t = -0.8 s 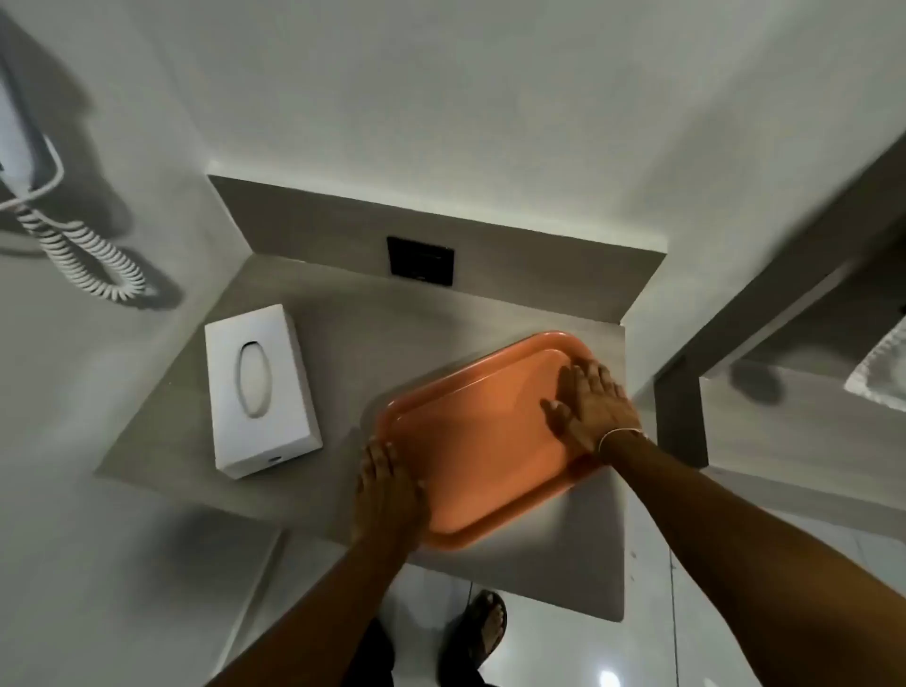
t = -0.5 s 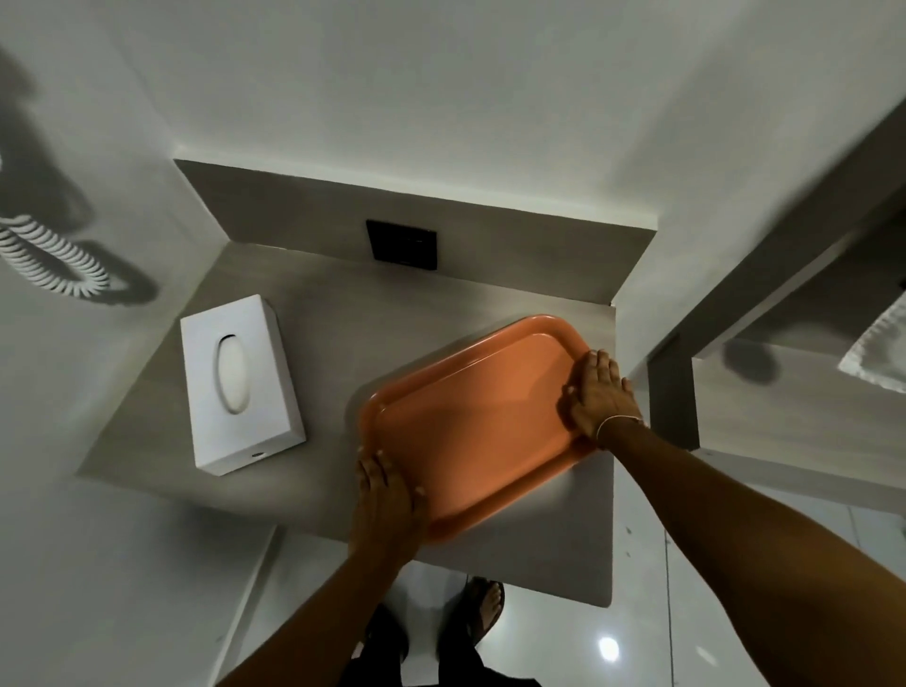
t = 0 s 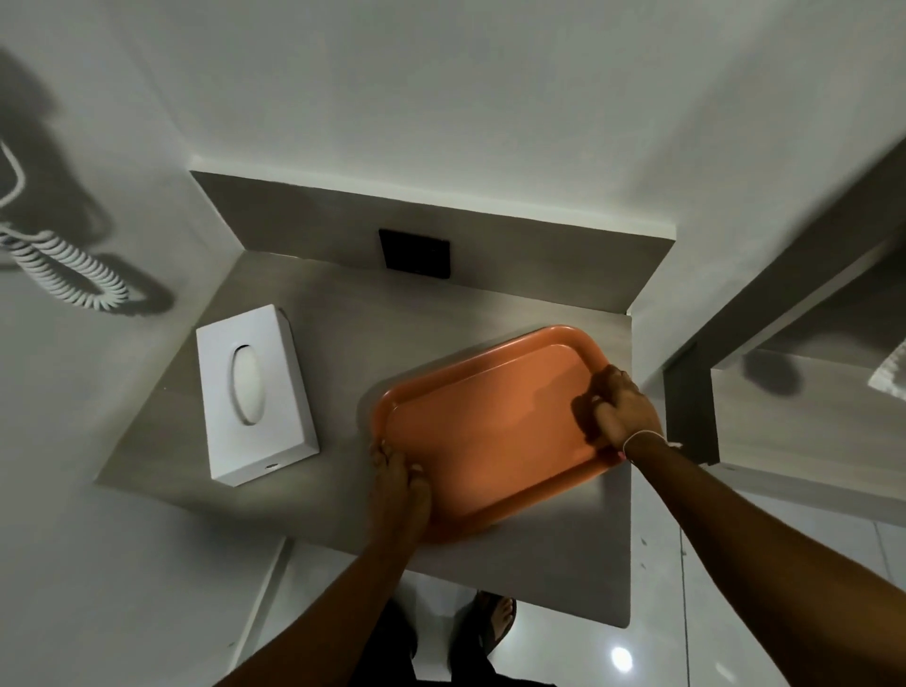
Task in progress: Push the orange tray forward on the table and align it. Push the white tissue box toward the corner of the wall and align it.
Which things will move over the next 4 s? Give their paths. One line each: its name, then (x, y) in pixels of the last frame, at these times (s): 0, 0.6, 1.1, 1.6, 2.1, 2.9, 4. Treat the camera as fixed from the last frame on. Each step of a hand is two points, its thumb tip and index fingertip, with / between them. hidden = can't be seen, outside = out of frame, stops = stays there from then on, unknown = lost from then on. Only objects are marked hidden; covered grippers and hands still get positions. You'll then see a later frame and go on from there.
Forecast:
orange plastic tray: (495, 431) (477, 371) (467, 362) (474, 354) stops
white tissue box: (255, 392) (255, 392) (255, 392) (255, 392) (255, 392) (259, 394) (245, 316)
left hand: (414, 469)/(391, 440) (378, 342)/(378, 325) (385, 360)/(375, 327) (392, 428)/(386, 391) (393, 408)/(386, 366) (229, 420)/(201, 388) (194, 308)/(187, 295)
right hand: (587, 399)/(594, 381) (570, 388)/(570, 379) (526, 398)/(564, 363) (485, 445)/(513, 407) (486, 430)/(515, 393) (264, 401)/(269, 358) (241, 337)/(257, 294)

